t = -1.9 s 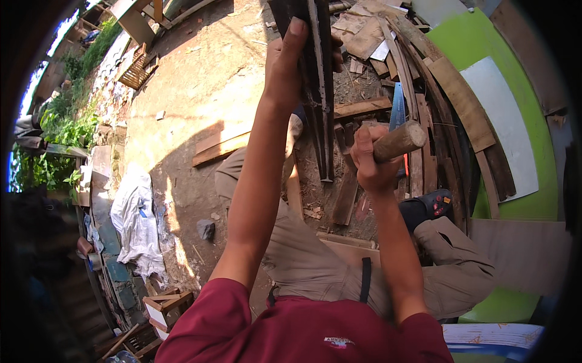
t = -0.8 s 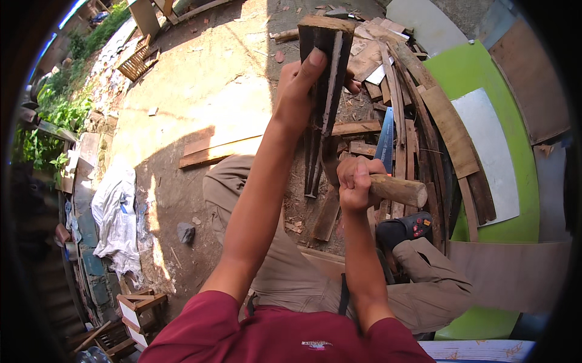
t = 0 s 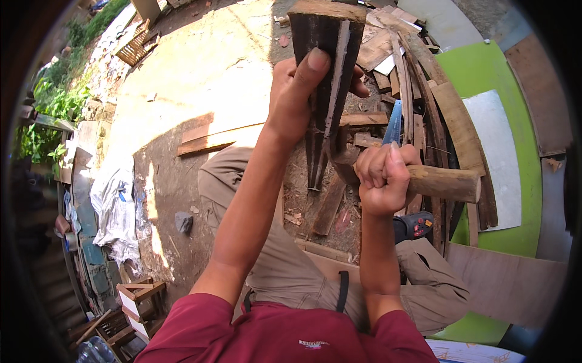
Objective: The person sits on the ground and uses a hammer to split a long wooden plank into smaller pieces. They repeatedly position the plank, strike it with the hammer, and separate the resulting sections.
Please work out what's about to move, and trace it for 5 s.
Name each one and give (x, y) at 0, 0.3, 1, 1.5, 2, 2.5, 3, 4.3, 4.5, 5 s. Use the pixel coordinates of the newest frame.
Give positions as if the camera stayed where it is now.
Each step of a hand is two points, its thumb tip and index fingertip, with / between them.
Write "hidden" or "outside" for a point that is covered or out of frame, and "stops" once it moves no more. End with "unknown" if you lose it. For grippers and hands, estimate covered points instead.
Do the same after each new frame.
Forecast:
long dark wooden plank: (324, 102) (343, 111) (327, 102) (335, 102) (333, 97) (335, 99) (338, 98) (332, 93) stops
claw hammer with wooden handle: (391, 174) (415, 169) (387, 174) (398, 171) (397, 148) (366, 116) (386, 167) (342, 212) (343, 213) (363, 179)
left hand: (316, 50)/(353, 71) (352, 60)/(373, 78) (308, 38)/(350, 52) (327, 40)/(364, 65) (325, 31)/(357, 53) (327, 29)/(355, 45) (330, 21)/(362, 48) (317, 17)/(350, 39) stops
right hand: (397, 150)/(390, 169) (398, 131)/(397, 162) (375, 152)/(373, 165) (397, 143)/(392, 169) (380, 118)/(382, 149) (345, 108)/(354, 129) (377, 141)/(376, 162) (339, 205)/(339, 204) (343, 208)/(339, 206) (381, 171)/(361, 173)

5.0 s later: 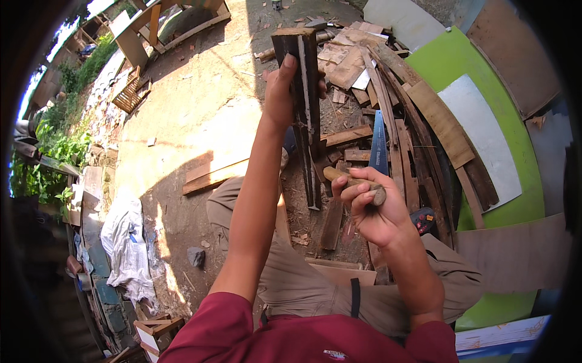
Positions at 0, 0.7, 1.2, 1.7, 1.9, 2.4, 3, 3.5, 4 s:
long dark wooden plank: (306, 116) (308, 115) (289, 110) (294, 109) (299, 115) (337, 159) (328, 137) (335, 142) (353, 151)
claw hammer with wooden handle: (344, 180) (340, 185) (341, 203) (361, 201) (364, 193) (399, 158) (383, 195) (350, 224) (370, 238)
left hand: (284, 56)/(316, 67) (281, 53)/(316, 70) (267, 44)/(289, 61) (275, 46)/(298, 61) (282, 61)/(308, 74) (346, 149)/(358, 132) (326, 100)/(337, 101) (293, 92)/(345, 103) (326, 110)/(365, 112)
right hand: (357, 169)/(342, 176) (344, 199)/(332, 190) (336, 216)/(341, 201) (349, 201)/(352, 194) (352, 190)/(357, 185) (383, 148)/(391, 146) (373, 174)/(371, 180) (342, 195)/(344, 206) (359, 204)/(359, 213)

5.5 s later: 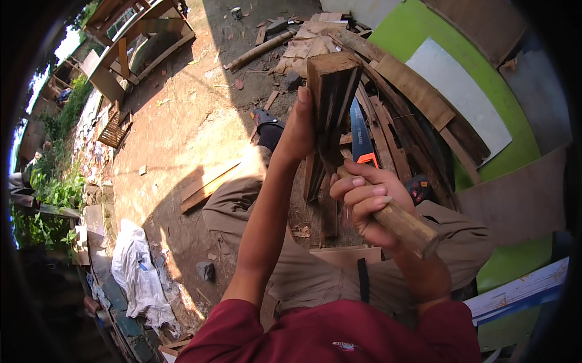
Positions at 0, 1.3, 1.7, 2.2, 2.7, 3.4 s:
long dark wooden plank: (326, 123) (247, 126) (246, 130) (251, 132) (254, 133) (242, 138)
claw hammer with wooden handle: (366, 195) (353, 213) (345, 209) stops
blue hand saw with orange handle: (362, 143) (362, 143) (362, 143) (361, 134) (364, 147) (350, 132)
left hand: (292, 88)/(342, 98) (190, 88)/(222, 81) (172, 104)/(216, 88) (176, 117)/(230, 95) (179, 116)/(237, 93) (179, 111)/(205, 96)
right hand: (354, 162)/(342, 174) (352, 219)/(359, 218) (355, 182)/(358, 174) (363, 186)/(362, 176) (367, 197)/(366, 187) (347, 150)/(352, 138)

